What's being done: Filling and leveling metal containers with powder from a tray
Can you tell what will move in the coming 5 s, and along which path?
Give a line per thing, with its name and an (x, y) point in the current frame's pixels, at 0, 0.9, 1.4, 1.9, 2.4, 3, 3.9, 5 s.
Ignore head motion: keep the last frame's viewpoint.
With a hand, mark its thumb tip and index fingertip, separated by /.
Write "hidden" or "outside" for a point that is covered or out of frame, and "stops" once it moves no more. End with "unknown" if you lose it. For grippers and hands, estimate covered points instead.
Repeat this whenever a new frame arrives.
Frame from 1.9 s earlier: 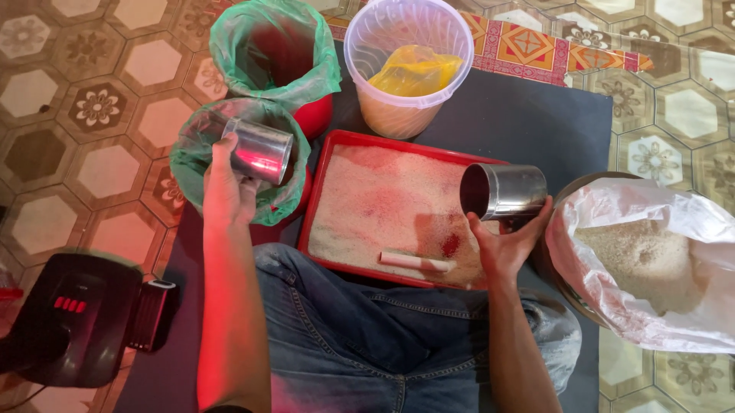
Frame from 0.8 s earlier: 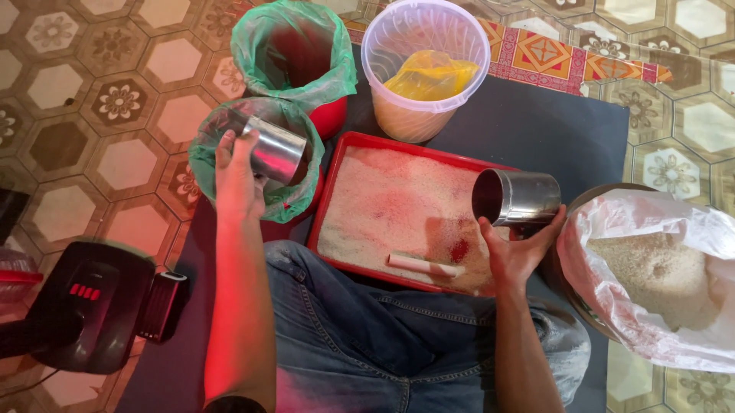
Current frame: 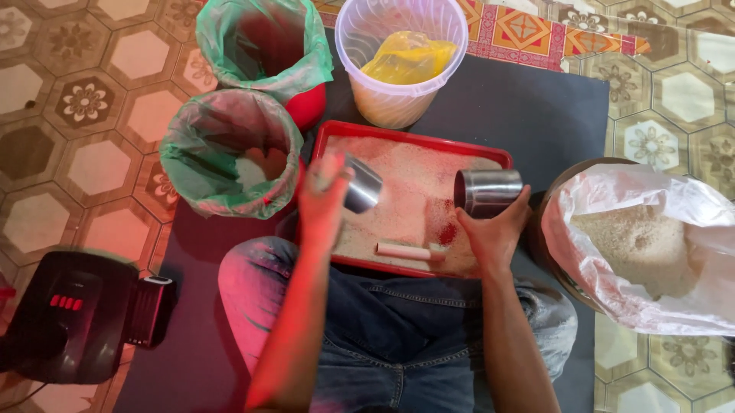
small steel cup: (357, 185) (381, 209) (396, 191) (363, 168) (390, 171) (373, 202) (366, 206) (416, 201)
large steel cup: (489, 193) (443, 217) (453, 199) (478, 176) (434, 180) (455, 198) (472, 189) (469, 182)
left hand: (351, 164)/(322, 159) (392, 230)/(357, 196) (411, 203)/(382, 196) (378, 189)/(345, 153) (409, 184)/(365, 161) (392, 218)/(353, 189) (377, 222)/(382, 218) (372, 239)/(356, 217)
right hand: (456, 211)/(528, 185) (414, 240)/(461, 199) (435, 212)/(481, 195) (444, 195)/(497, 164) (420, 191)/(458, 175) (420, 216)/(470, 188) (471, 195)/(484, 197) (443, 207)/(510, 177)

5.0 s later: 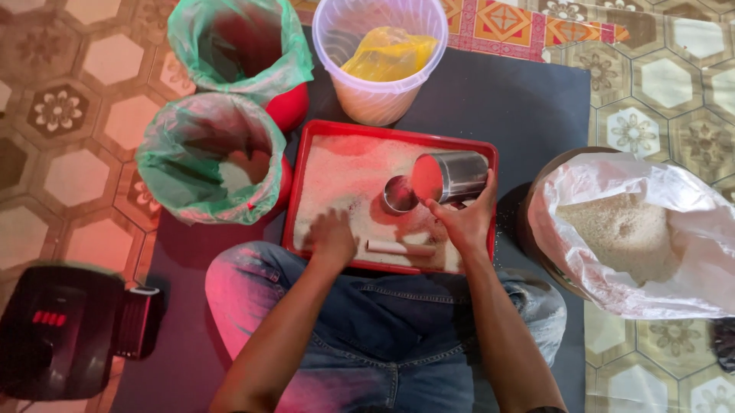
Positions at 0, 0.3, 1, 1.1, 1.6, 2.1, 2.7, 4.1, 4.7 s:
short white plastic tube: (401, 248) (401, 248) (401, 248) (401, 248) (401, 248) (401, 248) (401, 248) (395, 227) (392, 238)
left hand: (359, 237)/(342, 216) (355, 237)/(327, 223) (354, 227)/(339, 203) (363, 227)/(355, 205) (376, 233)/(391, 202) (376, 227)/(373, 212) (379, 232)/(375, 221) (379, 239)/(386, 222) (373, 246)/(379, 236)

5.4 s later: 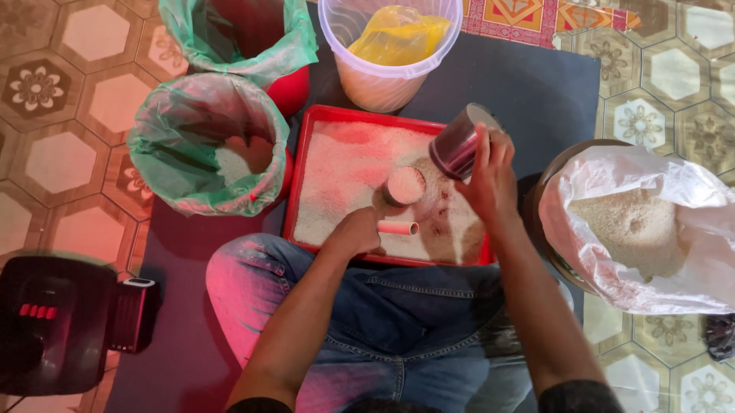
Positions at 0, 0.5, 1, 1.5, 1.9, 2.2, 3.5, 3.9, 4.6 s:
large steel cup: (463, 141) (467, 177) (435, 168) (466, 168) (484, 175) (486, 175) (486, 183) (480, 180) (487, 180)
short white plastic tube: (395, 227) (396, 221) (402, 211) (407, 206) (408, 198) (411, 192) (387, 171) (392, 176) (397, 238)
left hand: (379, 238)/(379, 223) (378, 249)/(377, 223) (383, 225)/(381, 213) (390, 217)/(382, 206) (391, 216)/(389, 197) (389, 213)/(389, 197) (374, 198)/(372, 185) (374, 200)/(373, 187) (373, 242)/(376, 229)
right hand: (449, 177)/(481, 127) (468, 216)/(486, 152) (435, 206)/(464, 140) (447, 209)/(507, 160) (451, 212)/(526, 169) (453, 209)/(528, 168) (461, 202)/(531, 184) (457, 199)/(526, 180) (466, 198)/(533, 182)

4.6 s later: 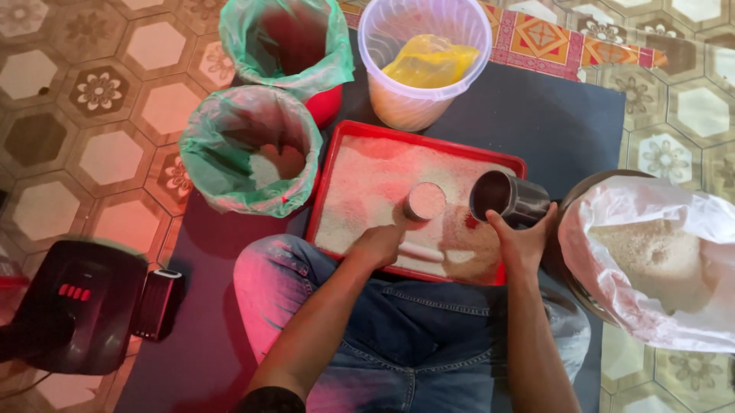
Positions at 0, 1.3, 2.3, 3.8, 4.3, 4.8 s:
small steel cup: (424, 203) (375, 152) (273, 134) stops
left hand: (393, 253)/(396, 240) (402, 161)/(350, 128) (257, 119)/(230, 118) (238, 120)/(241, 114) (234, 125)/(247, 120) (232, 122)/(247, 121)

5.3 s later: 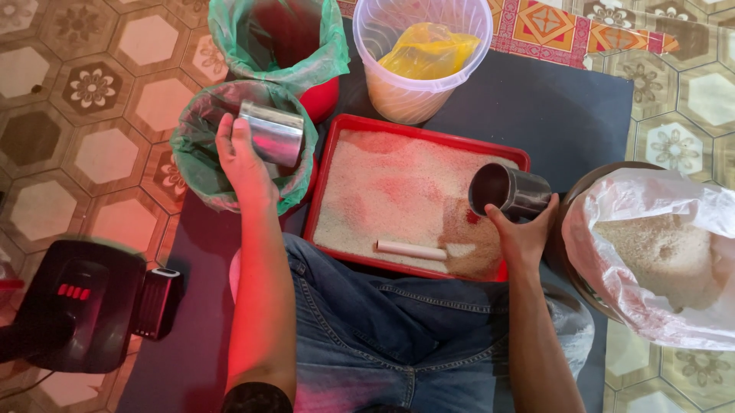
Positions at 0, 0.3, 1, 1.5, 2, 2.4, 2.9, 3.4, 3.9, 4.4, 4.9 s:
small steel cup: (271, 134) (277, 136) (312, 142) (365, 201) (371, 213) (385, 216) (388, 214) (409, 215) (409, 198) (373, 173) (405, 180)
large steel cup: (510, 192) (506, 192) (503, 192) (504, 199) (500, 206) (478, 221) (475, 218) (446, 218) (482, 201) (490, 186) (452, 184)
left hand: (239, 115)/(230, 112) (256, 119)/(232, 112) (294, 129)/(267, 115) (373, 184)/(347, 185) (371, 196)/(352, 199) (394, 239)/(371, 192) (400, 234)/(374, 194) (427, 226)/(392, 211) (424, 197)/(388, 190) (391, 192)/(356, 159) (425, 183)/(387, 172)
right hand: (487, 209)/(555, 197) (483, 207)/(553, 195) (477, 208)/(548, 193) (475, 218)/(548, 194) (469, 226)/(538, 193) (451, 244)/(511, 206) (448, 242)/(503, 203) (423, 242)/(477, 202) (459, 210)/(517, 199) (456, 198)/(521, 180) (425, 202)/(481, 174)

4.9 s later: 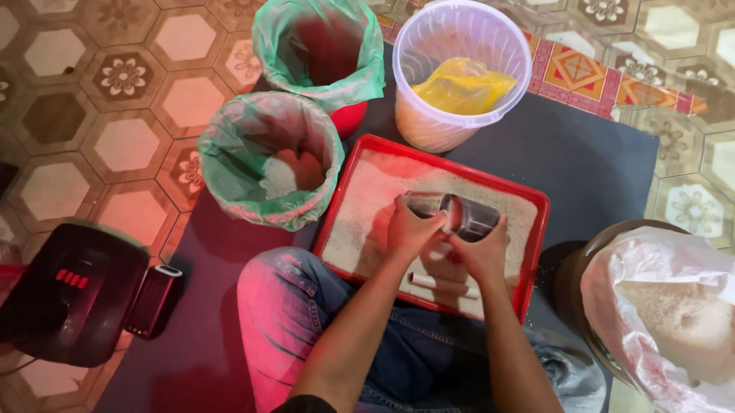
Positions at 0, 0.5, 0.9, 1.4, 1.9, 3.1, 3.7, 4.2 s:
small steel cup: (426, 209) (368, 221) (397, 222) (445, 216) (421, 234) (456, 240) stops
large steel cup: (472, 219) (509, 232) (457, 233) (469, 228) (515, 237) stops
short white plastic tube: (443, 286) (443, 286) (443, 286) (443, 286) (443, 286) (443, 286) (443, 286) (466, 308)
left hand: (447, 215)/(408, 198) (387, 238)/(349, 210) (417, 236)/(379, 212) (455, 234)/(427, 210) (425, 256)/(429, 254) (424, 289)/(440, 275) (413, 277)/(425, 269) (422, 318)/(430, 291)
right hand: (443, 233)/(502, 213) (482, 241)/(546, 236) (427, 254)/(488, 225) (467, 232)/(487, 237) (521, 243)/(518, 242) (479, 253)/(554, 239) stops

